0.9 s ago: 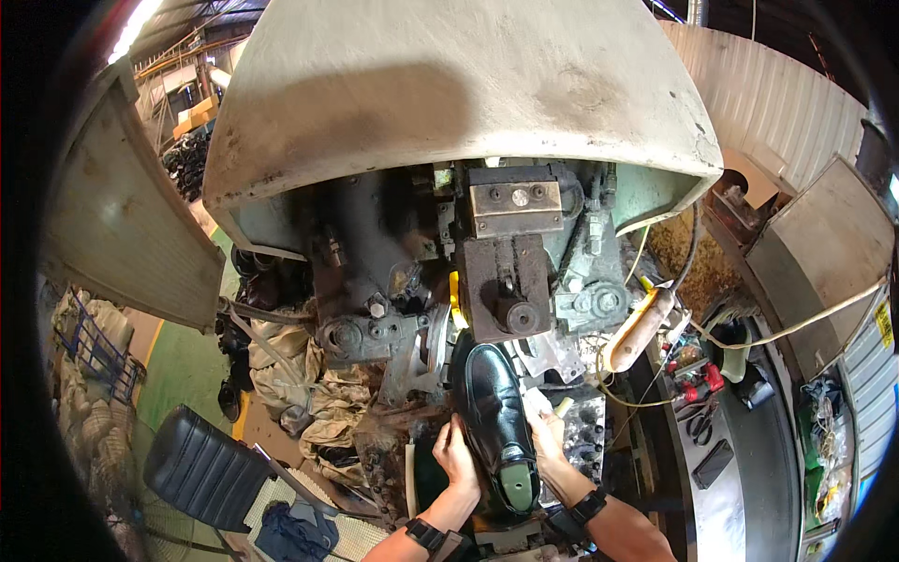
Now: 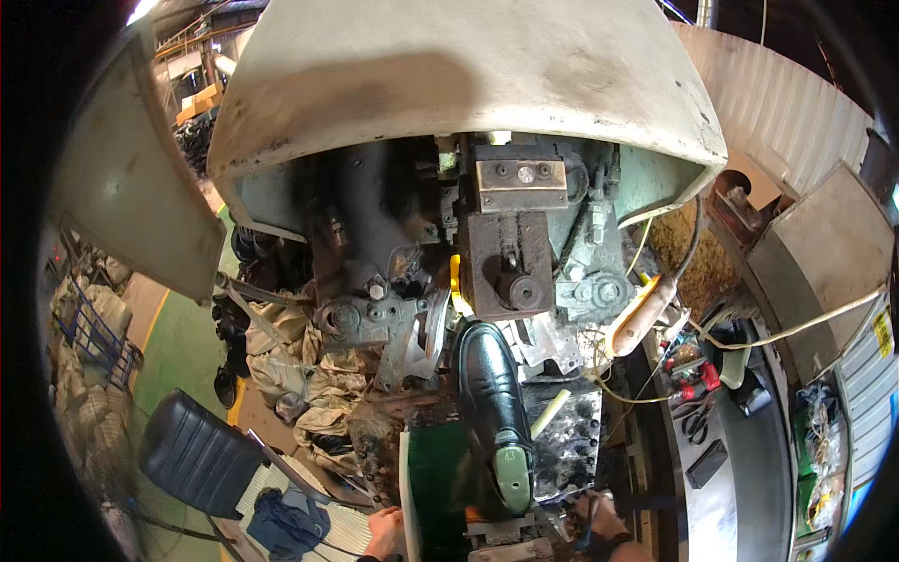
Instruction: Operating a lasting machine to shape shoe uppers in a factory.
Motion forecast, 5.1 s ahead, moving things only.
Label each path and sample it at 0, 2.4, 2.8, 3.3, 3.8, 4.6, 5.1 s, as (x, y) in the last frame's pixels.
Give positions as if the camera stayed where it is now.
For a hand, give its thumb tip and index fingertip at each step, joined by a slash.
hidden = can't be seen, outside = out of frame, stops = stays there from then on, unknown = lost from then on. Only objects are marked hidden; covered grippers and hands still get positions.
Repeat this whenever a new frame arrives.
black leather shoe on green last: (493, 410) hidden (445, 352) (461, 362) (461, 371) (463, 393) (575, 532)
left hand: (401, 512)/(402, 510) (452, 383)/(433, 357) (504, 424)/(472, 379) (513, 435)/(475, 392) (515, 439)/(476, 395) (516, 463)/(456, 421) (576, 534)/(560, 506)
right hand: (589, 491)/(585, 496) outside outside outside outside outside outside

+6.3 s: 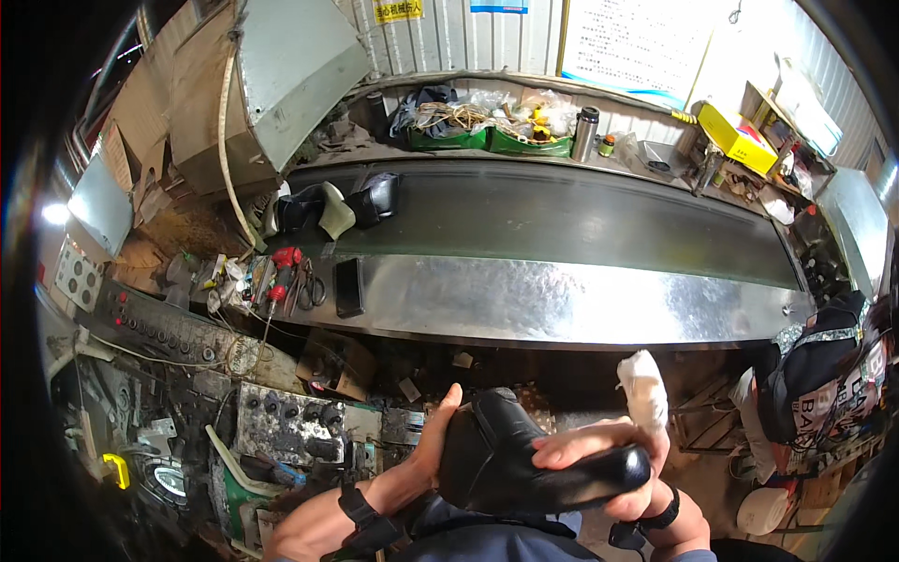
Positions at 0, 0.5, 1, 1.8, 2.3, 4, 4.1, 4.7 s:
black leather shoe on green last: (527, 464) (543, 399) (690, 237) (701, 247) (701, 247) (701, 247) (701, 247) hidden
black leather shoe upper: (374, 200) (374, 200) (374, 200) (374, 200) (482, 274) (479, 314) (478, 315) (480, 335)
green shoe last: (334, 211) (334, 211) (334, 211) (334, 211) (347, 212) (489, 346) (489, 346) (501, 375)
left hand: (452, 384)/(509, 405) (487, 371)/(527, 385) (412, 443)/(400, 428) (369, 230)/(363, 211) (399, 193)/(384, 175) (464, 252)/(458, 263) (463, 253)/(456, 263) (474, 288)/(454, 290)
right hand: (623, 508)/(571, 430) (600, 353)/(615, 295) (658, 239)/(668, 232) (514, 345)/(526, 331) (527, 303)/(554, 308) (479, 353)/(508, 311) (479, 354)/(513, 309) (497, 391)/(505, 344)

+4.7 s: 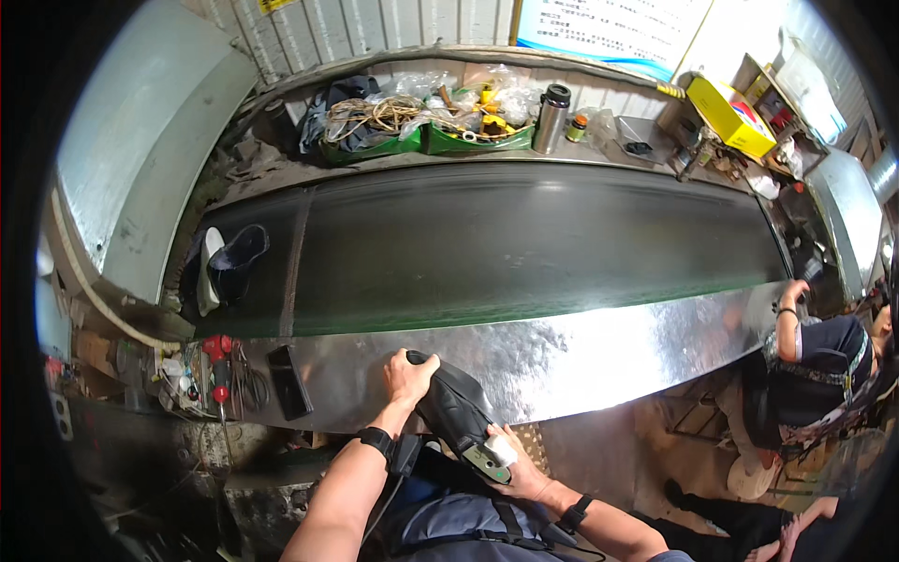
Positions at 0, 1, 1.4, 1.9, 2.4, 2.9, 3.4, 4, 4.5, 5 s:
black leather shoe upper: (454, 407) outside outside outside outside outside outside stops
green shoe last: (486, 459) outside outside outside outside outside stops
left hand: (437, 361)/(414, 359) outside outside outside outside outside outside outside outside outside
right hand: (485, 479)/(486, 435) outside outside outside outside outside (254, 502)/(250, 471) (289, 488)/(289, 455) (256, 548)/(247, 528) (260, 550)/(261, 543)

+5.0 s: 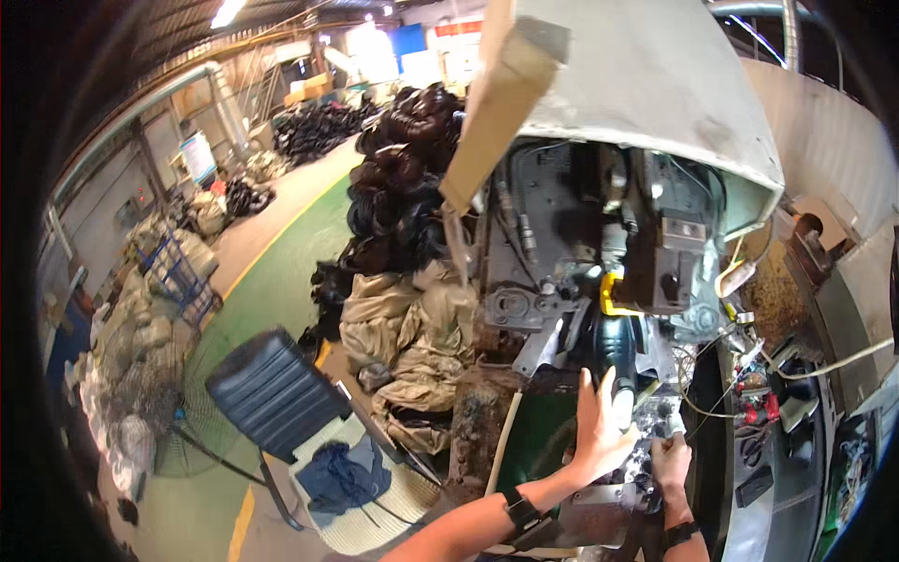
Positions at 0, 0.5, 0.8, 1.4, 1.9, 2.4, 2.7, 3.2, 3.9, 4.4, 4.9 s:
black leather shoe upper: (612, 358) (612, 358) (612, 358) (612, 358) (612, 358) (612, 358) (612, 358) (612, 358) (603, 428) (718, 558) hidden
green shoe last: (622, 406) (622, 406) (622, 406) (622, 406) (622, 406) (622, 406) (622, 406) (622, 406) (653, 442) outside hidden
left hand: (629, 422)/(608, 371) (625, 422)/(596, 373) (573, 400)/(571, 372) (563, 400)/(559, 394) (563, 401)/(564, 398) (538, 395)/(539, 377) (535, 407)/(536, 385) (509, 369)/(502, 363) (554, 389)/(547, 373) (711, 502)/(710, 500) outside
right hand: (659, 442)/(664, 446) (655, 439)/(659, 439) (645, 434)/(649, 435) (643, 435)/(646, 438) (645, 434)/(647, 436) (647, 436)/(648, 438) (648, 434)/(650, 437) (620, 441)/(647, 418) (617, 470)/(640, 435) outside unknown

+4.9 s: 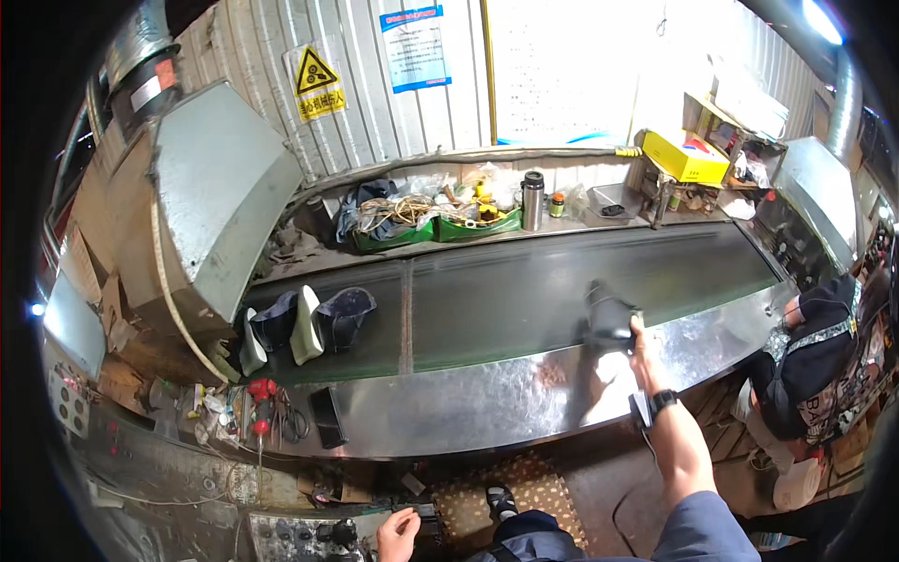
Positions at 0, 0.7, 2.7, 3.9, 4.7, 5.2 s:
black leather shoe upper: (610, 318) (648, 275) hidden hidden hidden hidden
black leather shoe upper: (344, 318) (344, 318) (549, 387) (489, 445) (425, 467) outside
green shoe last: (306, 326) (306, 326) (472, 395) (512, 465) (458, 513) outside
left hand: (420, 520)/(412, 507) (389, 365)/(381, 342) (506, 463)/(512, 447) (476, 394)/(448, 385) (361, 418)/(351, 426) outside
right hand: (634, 325)/(636, 324) (530, 445)/(534, 437) (599, 418)/(580, 408) (507, 480)/(519, 434) (476, 481)/(451, 481) outside

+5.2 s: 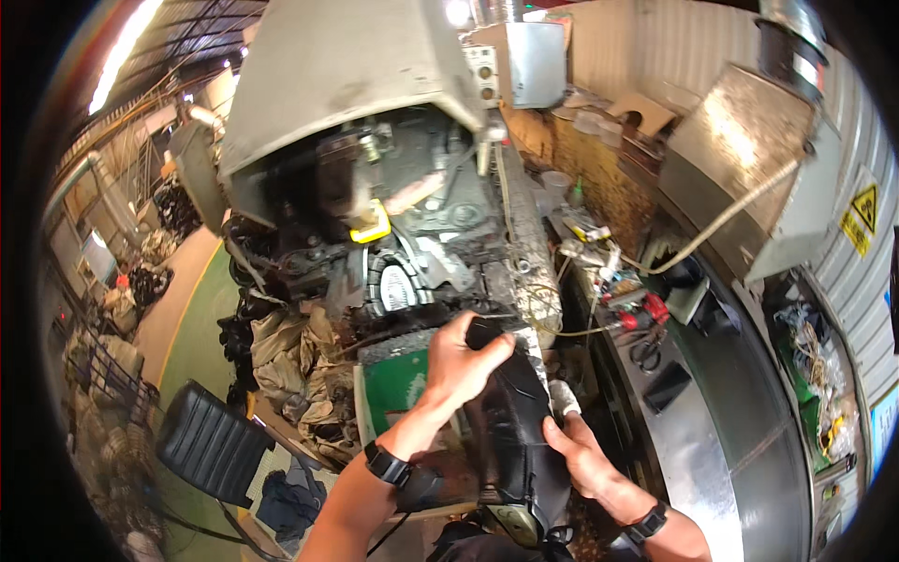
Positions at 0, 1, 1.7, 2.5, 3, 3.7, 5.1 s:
black leather shoe upper: (511, 429) (381, 301) (399, 316) stops
green shoe last: (514, 523) (369, 336) (399, 349) stops
left hand: (506, 337)/(494, 336) (380, 326)/(400, 328) (389, 338)/(405, 336) (389, 337)/(409, 338) (368, 464)/(364, 464) (358, 430)/(353, 426) (433, 362)/(386, 322)
right hand: (545, 422)/(548, 403) (437, 321)/(449, 313) (447, 325)/(459, 317) (448, 321)/(454, 318) (578, 429)/(577, 432) (555, 406)/(566, 398) (479, 363)/(491, 370)

